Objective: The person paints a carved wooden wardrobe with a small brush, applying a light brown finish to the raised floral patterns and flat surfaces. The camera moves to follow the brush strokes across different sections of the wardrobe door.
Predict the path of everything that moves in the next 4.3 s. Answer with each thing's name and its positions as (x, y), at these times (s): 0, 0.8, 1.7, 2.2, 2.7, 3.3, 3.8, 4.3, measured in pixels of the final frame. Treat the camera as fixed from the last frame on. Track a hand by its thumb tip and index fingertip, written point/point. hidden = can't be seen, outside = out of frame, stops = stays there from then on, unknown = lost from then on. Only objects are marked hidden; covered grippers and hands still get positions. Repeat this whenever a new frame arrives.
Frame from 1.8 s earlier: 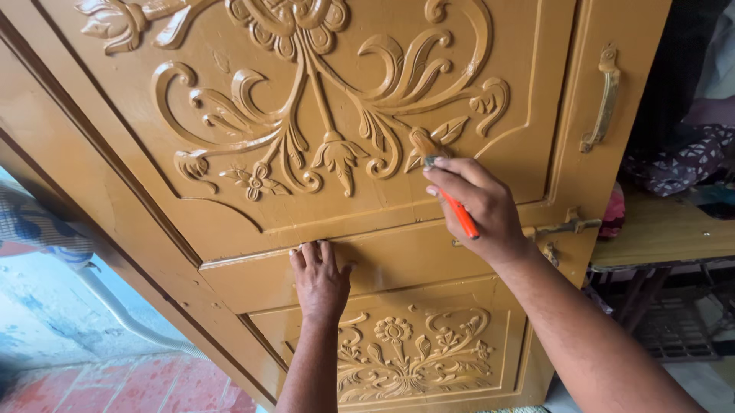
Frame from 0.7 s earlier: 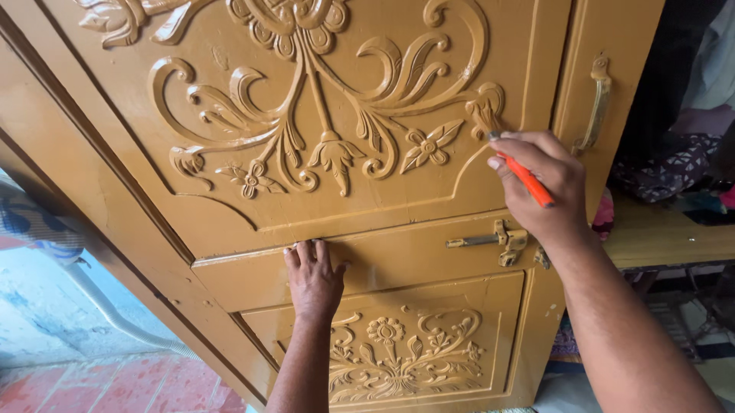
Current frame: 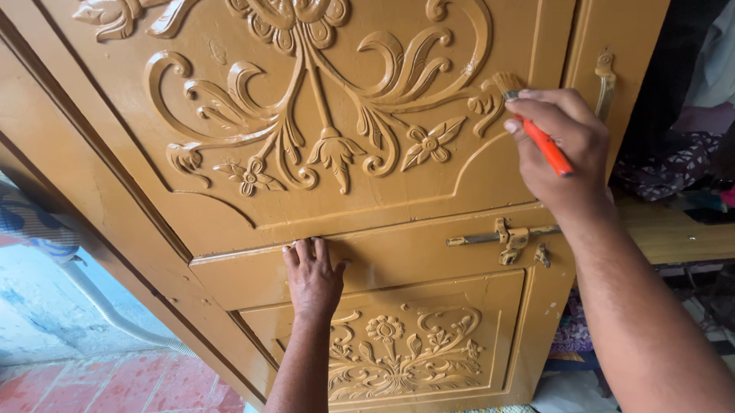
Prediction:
small paintbrush with orange handle: (532, 127) (517, 183) (492, 220) (499, 228) (497, 237) (526, 221) (548, 216) (551, 222)
right hand: (510, 118)/(509, 102) (496, 180)/(499, 165) (477, 216)/(474, 200) (489, 220)/(486, 205) (484, 230)/(484, 215) (517, 215)/(518, 197) (535, 211)/(539, 195) (540, 215)/(544, 198)

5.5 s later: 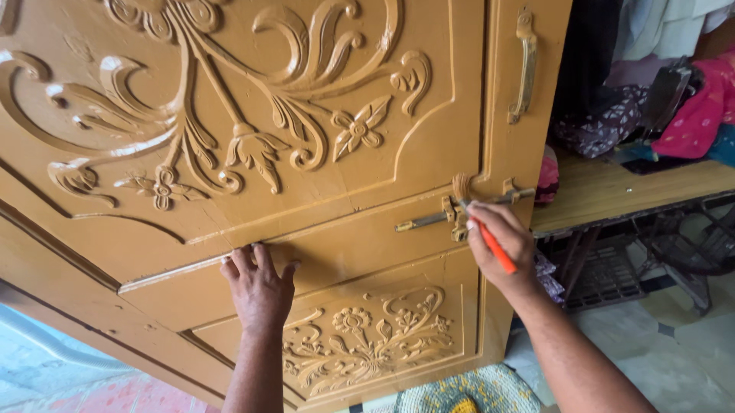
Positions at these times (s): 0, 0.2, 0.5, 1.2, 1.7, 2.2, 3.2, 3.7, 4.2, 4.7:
small paintbrush with orange handle: (482, 227) (495, 216) (439, 236) (435, 239) (388, 250) (442, 235) (393, 233) (389, 232) (415, 185) (372, 203)
right hand: (472, 219)/(471, 205) (486, 208)/(487, 194) (431, 229)/(429, 214) (426, 231)/(424, 213) (377, 247)/(371, 231) (433, 226)/(431, 210) (385, 229)/(378, 217) (380, 227)/(374, 210) (405, 185)/(405, 165) (358, 203)/(352, 182)

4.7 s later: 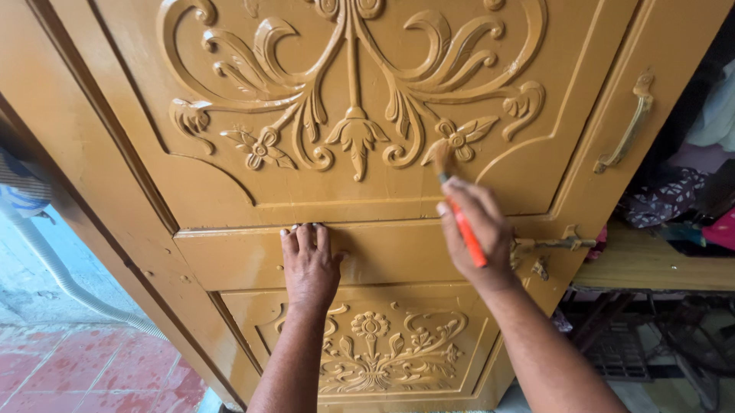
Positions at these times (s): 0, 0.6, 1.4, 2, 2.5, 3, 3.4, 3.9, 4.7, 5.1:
small paintbrush with orange handle: (458, 209) (414, 230) (365, 222) (336, 202) (327, 220) (295, 216) (266, 213) (264, 197) (255, 164) (264, 130)
left hand: (342, 255)/(317, 223) (345, 255)/(320, 224) (344, 252)/(321, 224) (312, 240)/(260, 192) (268, 235)/(226, 168) (253, 229)/(217, 159) (232, 215)/(221, 160) (248, 241)/(216, 160) (225, 223)/(214, 160) (224, 223)/(216, 160)
right hand: (443, 206)/(447, 184) (399, 226)/(399, 204) (351, 222)/(346, 201) (326, 210)/(320, 190) (312, 222)/(307, 203) (284, 221)/(276, 201) (256, 219)/(245, 201) (258, 199)/(244, 186) (233, 162)/(230, 154) (235, 127)/(237, 127)

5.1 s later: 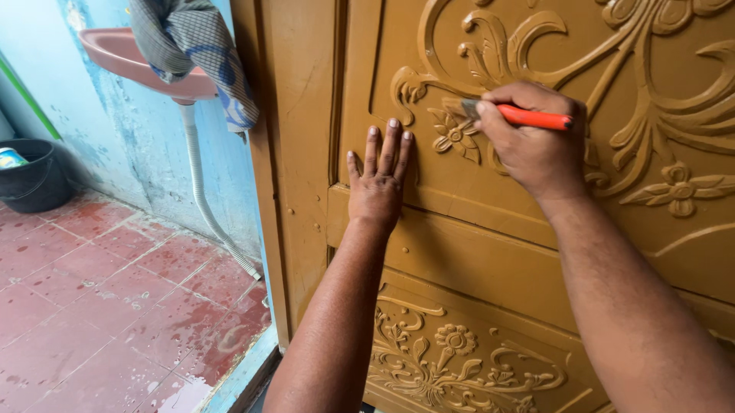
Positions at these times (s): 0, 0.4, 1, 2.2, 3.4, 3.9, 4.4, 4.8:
small paintbrush with orange handle: (509, 114) (512, 116) (586, 202) (458, 148) (497, 171) (484, 182) (510, 198) (515, 188)
left hand: (384, 187)/(408, 129) (394, 210)/(405, 130) (401, 211)/(399, 127) (385, 181)/(403, 128) (383, 183)/(403, 128) (379, 192)/(402, 130) (394, 209)/(400, 131) (394, 207)/(401, 129)
right hand: (482, 103)/(482, 104) (490, 108)/(492, 110) (551, 208)/(567, 187) (449, 146)/(451, 129) (481, 162)/(487, 152) (476, 177)/(481, 164) (498, 187)/(503, 172) (503, 176)/(509, 165)

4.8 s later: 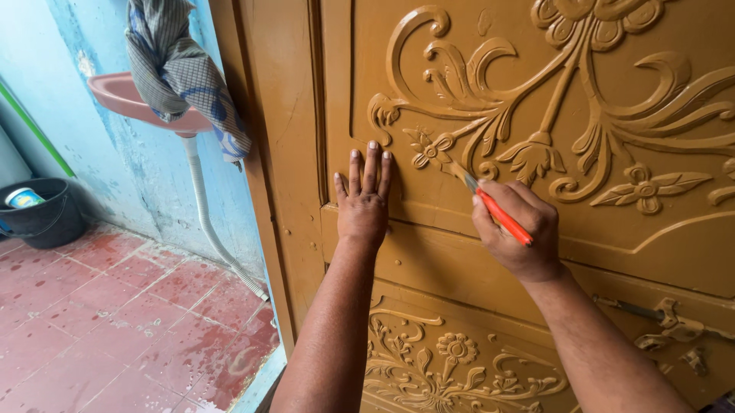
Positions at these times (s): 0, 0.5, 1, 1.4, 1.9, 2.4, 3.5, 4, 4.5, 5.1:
small paintbrush with orange handle: (488, 202) (500, 195) (495, 207) (510, 207) (510, 183) (514, 185) (514, 179) (516, 169) (515, 166) (531, 160)
right hand: (476, 191)/(479, 180) (486, 188)/(489, 178) (489, 199)/(494, 191) (496, 201)/(499, 188) (497, 182)/(499, 169) (505, 176)/(506, 160) (506, 170)/(503, 153) (495, 171)/(503, 150) (502, 162)/(516, 144) (514, 157)/(522, 136)

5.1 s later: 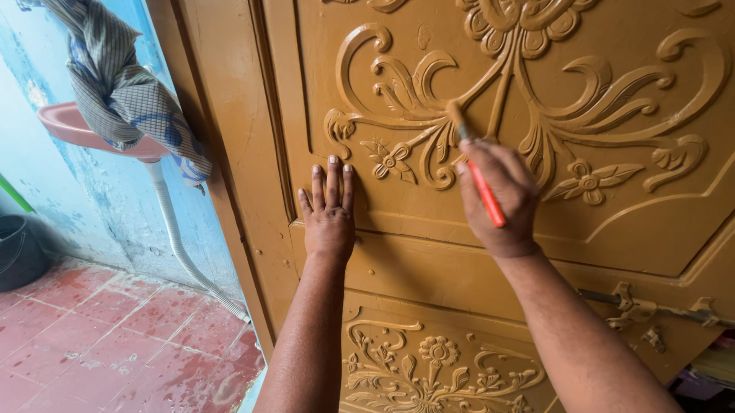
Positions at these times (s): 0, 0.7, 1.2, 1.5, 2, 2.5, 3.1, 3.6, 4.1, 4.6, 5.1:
small paintbrush with orange handle: (475, 168) (500, 148) (503, 143) (523, 148) (500, 160) (506, 145) (505, 157) (501, 158) (515, 123) (482, 145) (454, 151)
right hand: (461, 165)/(464, 145) (488, 144)/(487, 124) (489, 145)/(489, 125) (507, 147)/(512, 125) (488, 165)/(482, 146) (501, 152)/(487, 131) (495, 160)/(484, 145) (488, 147)/(486, 128) (507, 120)/(506, 92) (477, 146)/(472, 123) (449, 152)/(444, 128)

